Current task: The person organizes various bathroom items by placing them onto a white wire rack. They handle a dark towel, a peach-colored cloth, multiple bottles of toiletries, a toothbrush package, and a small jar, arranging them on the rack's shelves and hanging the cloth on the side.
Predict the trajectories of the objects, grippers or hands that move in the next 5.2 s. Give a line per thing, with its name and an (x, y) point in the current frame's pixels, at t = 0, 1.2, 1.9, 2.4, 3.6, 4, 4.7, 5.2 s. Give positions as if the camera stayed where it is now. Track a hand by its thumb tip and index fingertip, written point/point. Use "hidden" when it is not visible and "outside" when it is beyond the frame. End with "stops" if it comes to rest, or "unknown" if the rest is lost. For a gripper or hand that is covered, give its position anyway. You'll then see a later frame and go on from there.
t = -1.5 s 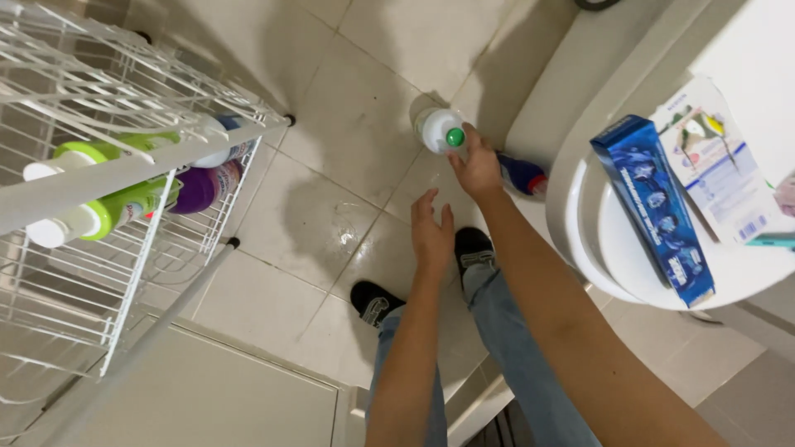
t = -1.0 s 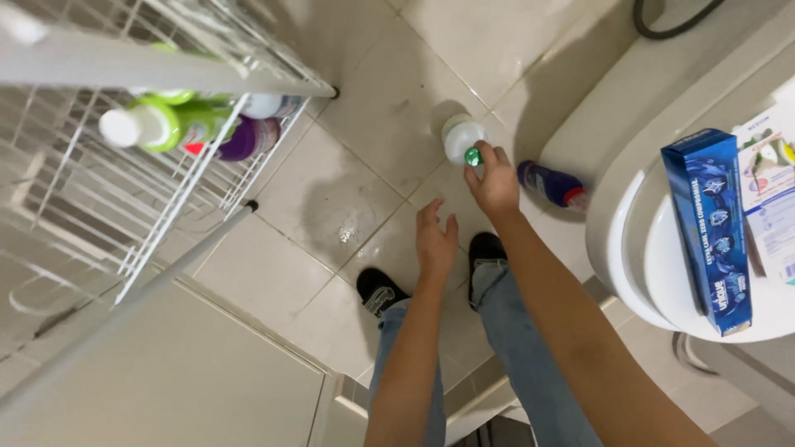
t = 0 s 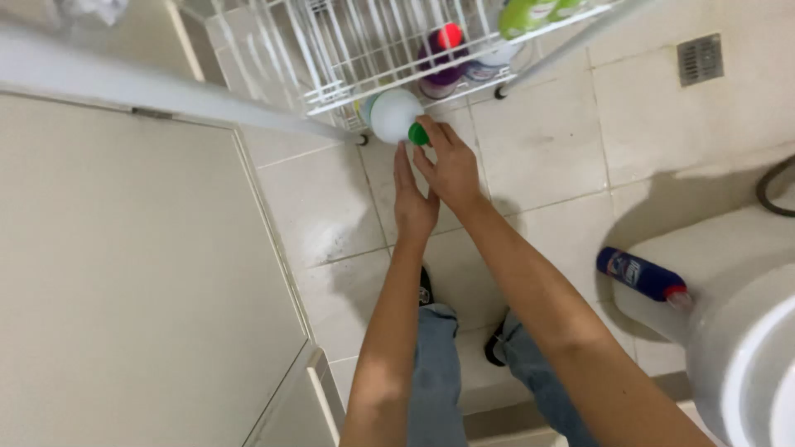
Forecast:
white bottle with green cap: (394, 115) (355, 88) (370, 91) stops
dark blue bottle with red neck: (641, 276) (641, 276) (641, 276) (641, 276) (617, 258) (578, 235) (483, 214) (451, 183)
left hand: (435, 184)/(400, 143) (387, 173)/(355, 144) (507, 251)/(482, 224) (650, 315)/(630, 282) (632, 292)/(613, 269) (613, 261)/(592, 251) (517, 230)/(499, 219) (470, 206)/(451, 193)
right hand: (418, 147)/(416, 115) (365, 134)/(354, 105) (518, 252)/(522, 224) (665, 317)/(693, 298) (652, 272)/(652, 255) (621, 263)/(621, 244) (512, 230)/(514, 217) (460, 204)/(462, 188)

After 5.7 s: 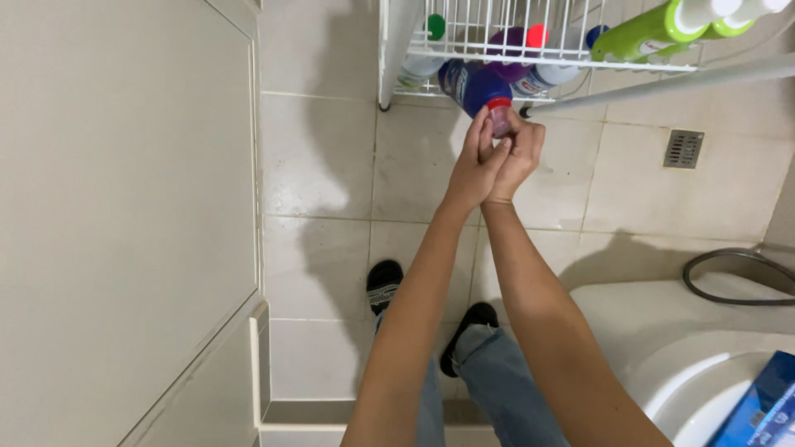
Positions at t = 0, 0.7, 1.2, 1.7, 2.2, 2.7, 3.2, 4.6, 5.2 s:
dark blue bottle with red neck: (475, 88) (461, 77) (461, 59) (468, 68) stops
toothbrush package: (785, 440) (785, 440) (785, 440) (785, 440) (785, 440) (785, 440) (785, 440) outside outside
left hand: (510, 144)/(485, 108) (470, 128)/(458, 115) (461, 137)/(450, 122) (481, 234)/(468, 201) (603, 382)/(595, 345) outside outside outside outside
right hand: (488, 119)/(504, 112) (471, 78)/(487, 64) (461, 109)/(472, 63) (472, 218)/(493, 173) (648, 397)/(676, 352) outside outside outside outside

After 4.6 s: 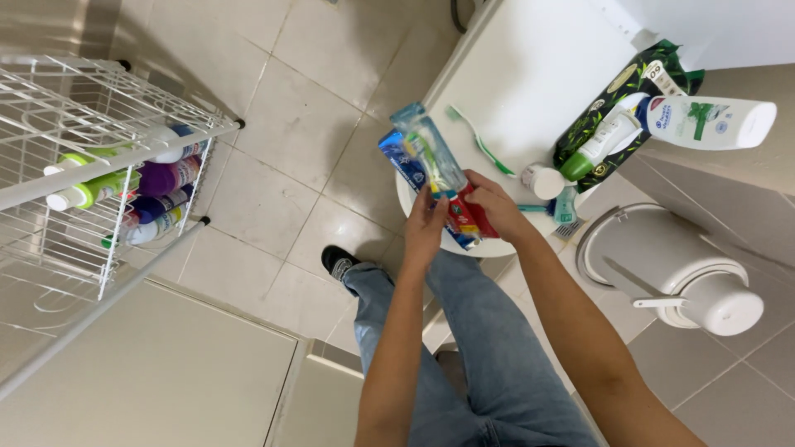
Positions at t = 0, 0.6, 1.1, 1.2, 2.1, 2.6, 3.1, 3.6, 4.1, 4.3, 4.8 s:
toothbrush package: (443, 174) (427, 176) (409, 182) (407, 183) (266, 280) (212, 341) (199, 369) (192, 384) (200, 388) (202, 389) (148, 417)
green and white toothbrush: (481, 143) (474, 132) (465, 130) (449, 145) (264, 271) (178, 322) (72, 386) outside outside outside outside
left hand: (446, 199)/(429, 181) (425, 211)/(404, 189) (401, 221)/(386, 197) (395, 223)/(383, 201) (270, 328)/(245, 299) (166, 394)/(209, 348) (161, 430)/(194, 385) outside/(180, 408) outside/(179, 417) outside/(180, 418) outside
right hand: (469, 198)/(453, 176) (478, 158)/(485, 142) (460, 152)/(467, 148) (444, 164)/(448, 158) (246, 317)/(244, 306) (152, 383)/(146, 374) outside outside outside outside outside

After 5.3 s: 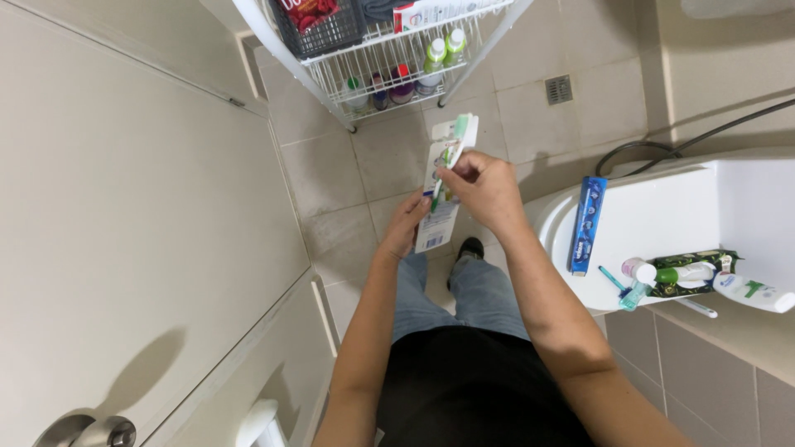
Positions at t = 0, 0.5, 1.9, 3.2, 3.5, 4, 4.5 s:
toothbrush package: (443, 185) (447, 180) (449, 179) (428, 152) (424, 171) (420, 174) (429, 169)
green and white toothbrush: (448, 161) (453, 169) (446, 166) hidden hidden (427, 181) (437, 175)
left hand: (428, 199)/(434, 187) (429, 193)/(436, 181) (426, 187)/(437, 176) (434, 198)/(419, 168) (429, 193)/(397, 160) (425, 193)/(402, 170) (428, 208)/(413, 181)
right hand: (438, 176)/(451, 178) (454, 168)/(463, 167) (482, 178)/(472, 152) (418, 164)/(438, 144) (426, 167)/(433, 150) (419, 173)/(422, 151) (429, 167)/(438, 135)

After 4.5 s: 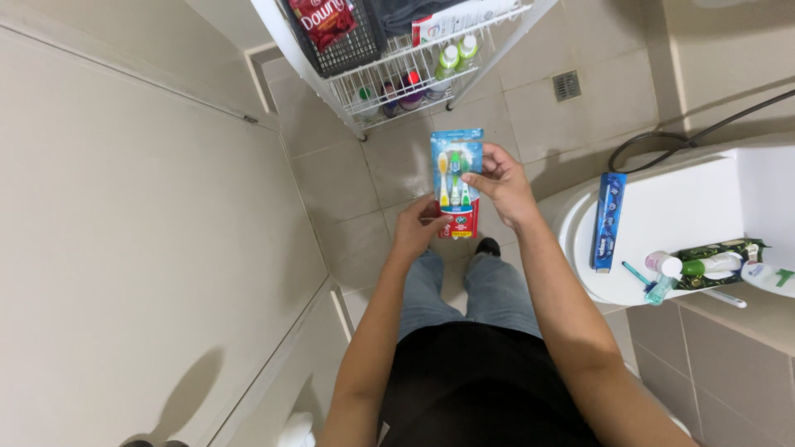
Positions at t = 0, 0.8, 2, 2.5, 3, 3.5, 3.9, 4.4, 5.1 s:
toothbrush package: (457, 183) (484, 127) (429, 41) (431, 37) outside outside outside outside outside
green and white toothbrush: (466, 189) (494, 134) (438, 43) hidden hidden hidden hidden hidden hidden
red and white toothpaste tube: (465, 20) (465, 20) (498, 10) outside outside outside stops
left hand: (456, 221)/(439, 194) (474, 166)/(463, 150) (423, 76)/(413, 65) (420, 65)/(416, 54) outside outside outside outside outside
right hand: (460, 182)/(468, 150) (494, 122)/(498, 86) (457, 11)/(452, 5) outside outside outside outside outside outside

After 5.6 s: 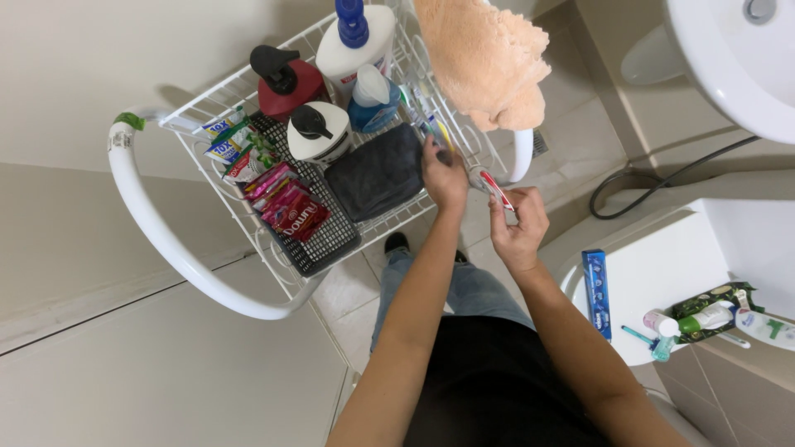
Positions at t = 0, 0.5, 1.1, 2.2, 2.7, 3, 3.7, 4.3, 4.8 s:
red and white toothpaste tube: (491, 187) (489, 185) (489, 181) (495, 176) (492, 178) (493, 180) (435, 184) (431, 212) (441, 195)
left hand: (456, 154)/(433, 135) (457, 162)/(450, 144) (458, 172)/(454, 132) (456, 161)/(444, 131) (437, 162)/(426, 136) (437, 169)/(432, 147) (459, 207)/(434, 174) (440, 205)/(428, 189) (444, 180)/(437, 162)
right hand: (494, 192)/(497, 196) (492, 192)/(494, 195) (493, 188)/(496, 192) (496, 184)/(501, 187) (494, 184)/(499, 187) (495, 186)/(499, 188) (439, 193)/(444, 196) (475, 191)/(473, 186) (481, 105)/(544, 47)

